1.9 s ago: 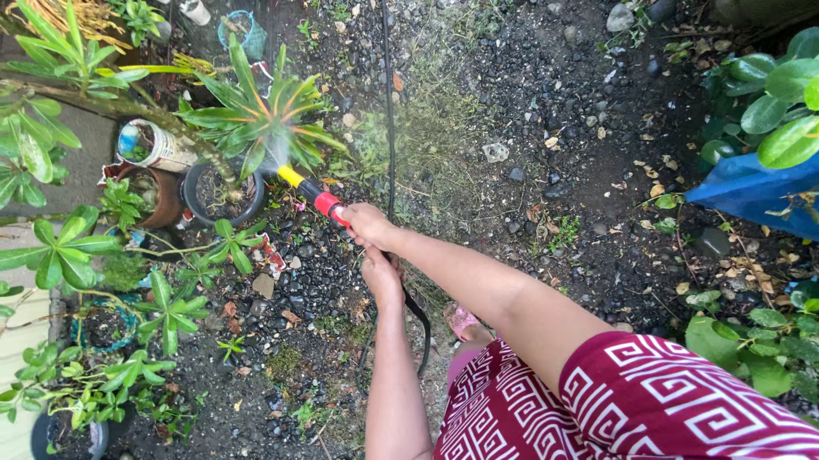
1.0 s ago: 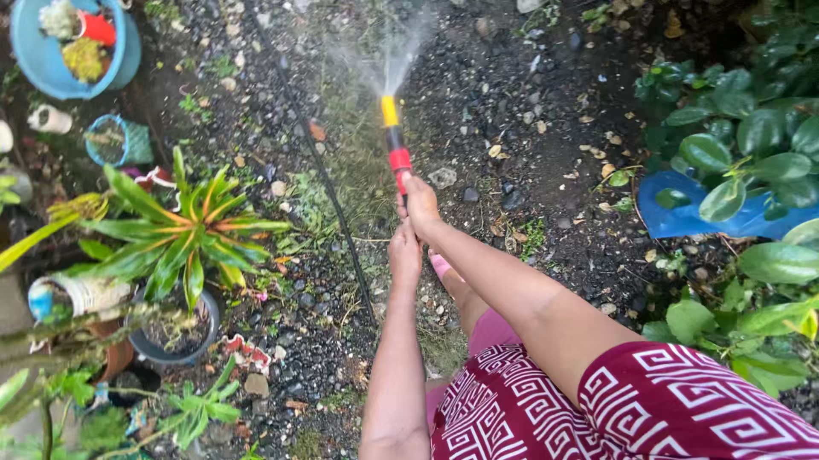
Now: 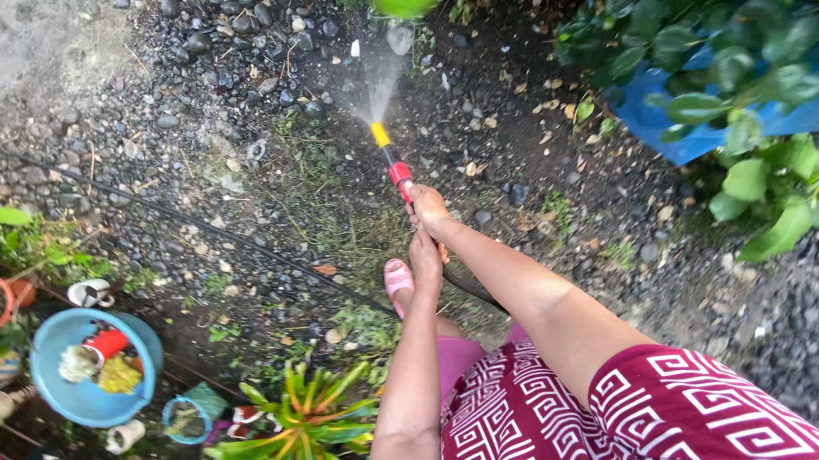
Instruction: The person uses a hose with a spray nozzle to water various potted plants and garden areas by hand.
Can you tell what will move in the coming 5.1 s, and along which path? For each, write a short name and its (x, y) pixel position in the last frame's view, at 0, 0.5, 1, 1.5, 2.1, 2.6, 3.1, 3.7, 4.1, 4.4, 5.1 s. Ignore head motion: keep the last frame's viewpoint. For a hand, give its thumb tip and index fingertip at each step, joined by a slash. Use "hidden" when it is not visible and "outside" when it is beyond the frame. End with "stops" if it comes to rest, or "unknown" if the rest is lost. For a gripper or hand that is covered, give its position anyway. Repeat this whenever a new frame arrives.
black hose with red and yellow spray nozzle: (401, 172) (336, 150) (366, 128) (373, 102) (419, 91) (422, 80) (376, 68) (392, 54) (275, 34) outside outside
left hand: (419, 224)/(438, 240) (357, 206)/(379, 220) (383, 187)/(403, 202) (398, 161)/(418, 183) (431, 152)/(451, 177) (420, 143)/(434, 174) (354, 132)/(367, 163) (364, 122)/(372, 150) (272, 92)/(299, 111) (208, 53)/(242, 80) outside
right hand: (407, 182)/(405, 196) (345, 165)/(346, 178) (376, 144)/(373, 153) (383, 118)/(380, 134) (424, 107)/(416, 122) (424, 98)/(415, 113) (376, 89)/(365, 94) (386, 74)/(377, 83) (284, 54)/(280, 72) (214, 6)/(217, 28) outside

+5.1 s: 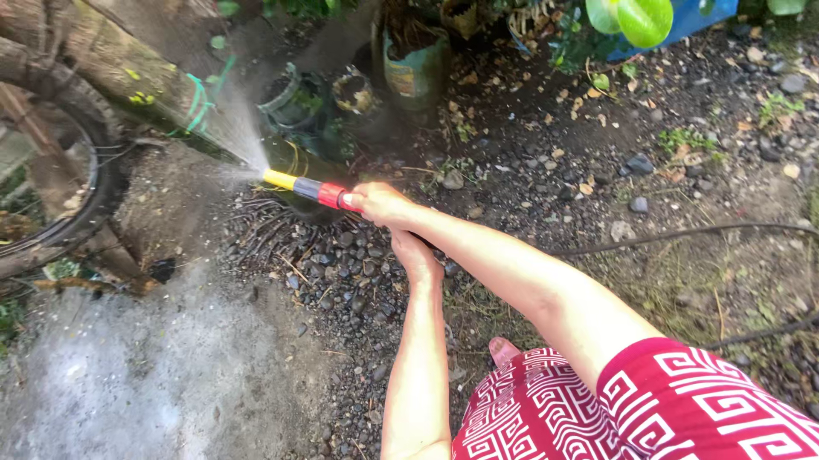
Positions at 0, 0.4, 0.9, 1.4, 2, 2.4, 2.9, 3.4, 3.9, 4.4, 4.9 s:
black hose with red and yellow spray nozzle: (331, 195) (276, 142) (195, 83) (141, 8) (155, 45) (182, 56) (218, 47) outside outside outside (5, 84)
left hand: (388, 215)/(416, 207) (348, 175)/(381, 174) (296, 135)/(337, 139) (261, 97)/(314, 107) (267, 109)/(324, 119) (289, 110)/(332, 118) (327, 103)/(358, 98) (308, 67)/(348, 77) (119, 144)/(184, 144) (115, 167)/(171, 170) (133, 166)/(191, 168)
right hand: (347, 197)/(357, 208) (294, 147)/(308, 163) (221, 91)/(242, 118) (175, 28)/(199, 68) (189, 60)/(200, 86) (212, 67)/(230, 97) (239, 71)/(243, 77) (209, 7)/(228, 27) (19, 69)/(57, 92) (22, 95)/(59, 115) (45, 95)/(82, 117)

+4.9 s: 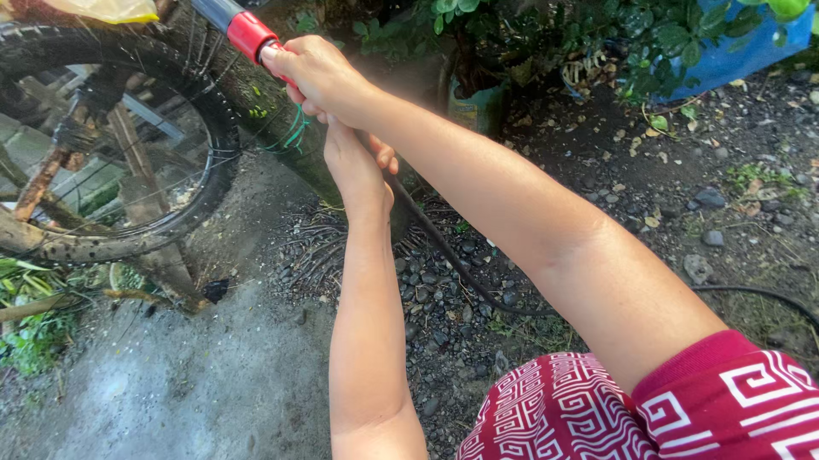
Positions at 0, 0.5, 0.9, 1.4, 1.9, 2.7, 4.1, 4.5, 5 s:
black hose with red and yellow spray nozzle: (252, 36) (282, 53) (262, 57) (230, 59) (236, 81) (380, 106) (409, 179) (403, 167) (404, 139)
left hand: (326, 109)/(364, 119) (350, 118)/(383, 129) (338, 120)/(373, 128) (300, 132)/(335, 142) (302, 150)/(334, 161) (399, 172)/(419, 190) (420, 226)/(434, 246) (417, 217)/(432, 238) (416, 196)/(432, 217)
right hand: (266, 54)/(280, 78) (293, 72)/(306, 95) (273, 70)/(288, 95) (245, 75)/(262, 101) (251, 99)/(262, 120) (383, 120)/(382, 136) (411, 189)/(411, 201) (407, 178)/(408, 191) (409, 153)/(407, 166)

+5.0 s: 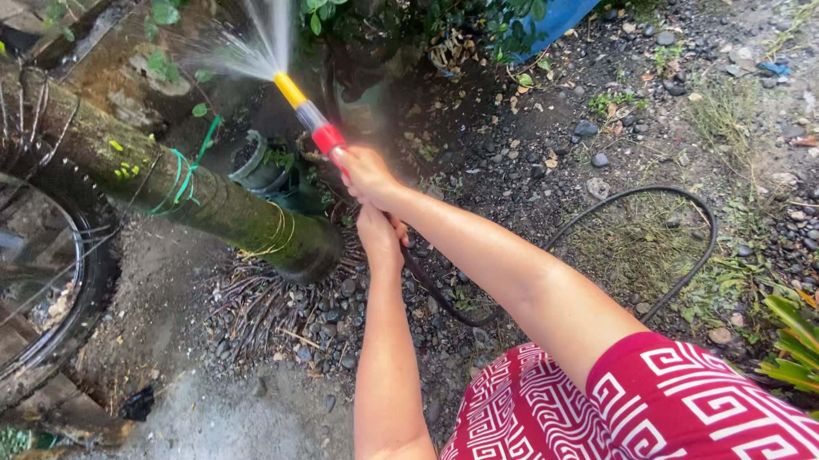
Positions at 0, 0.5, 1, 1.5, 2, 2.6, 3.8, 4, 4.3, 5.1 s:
black hose with red and yellow spray nozzle: (328, 139) (300, 44) (332, 14) outside (402, 4) (392, 42) (322, 25) (344, 15) (319, 37) (275, 84)
left hand: (363, 195)/(387, 211) (352, 117)/(381, 134) (363, 93)/(392, 118) (403, 69)/(428, 99) (421, 83)/(443, 112) (412, 114)/(433, 144) (359, 106)/(387, 135) (374, 97)/(401, 130) (359, 113)/(385, 138) (321, 156)/(350, 174)
right hand: (337, 154)/(339, 168) (310, 62)/(316, 86) (335, 29)/(337, 58) (376, 2)/(375, 31) (403, 20)/(401, 45) (395, 56)/(392, 79) (332, 42)/(333, 67) (351, 32)/(350, 58) (327, 51)/(331, 79) (284, 100)/(290, 121)

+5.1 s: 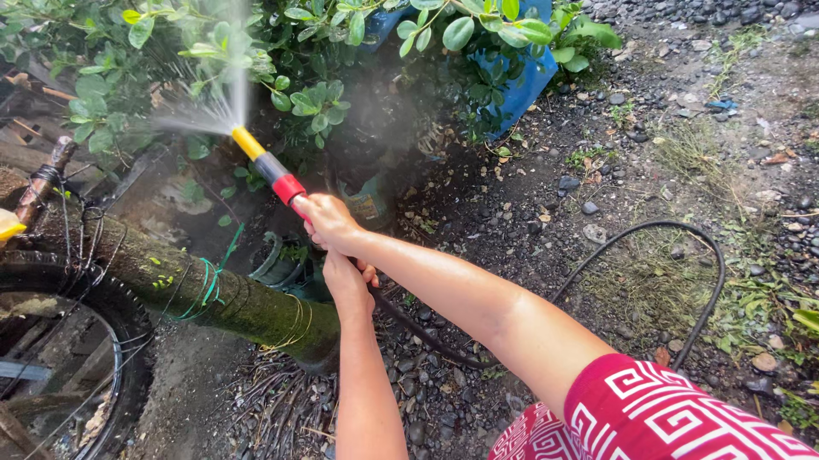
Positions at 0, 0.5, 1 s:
black hose with red and yellow spray nozzle: (288, 189) (291, 188) (325, 186)
left hand: (329, 238)/(354, 250) (333, 230)/(360, 243) (359, 234)/(384, 251)
right hand: (295, 200)/(301, 216) (298, 199)/(308, 216) (332, 195)/(336, 214)

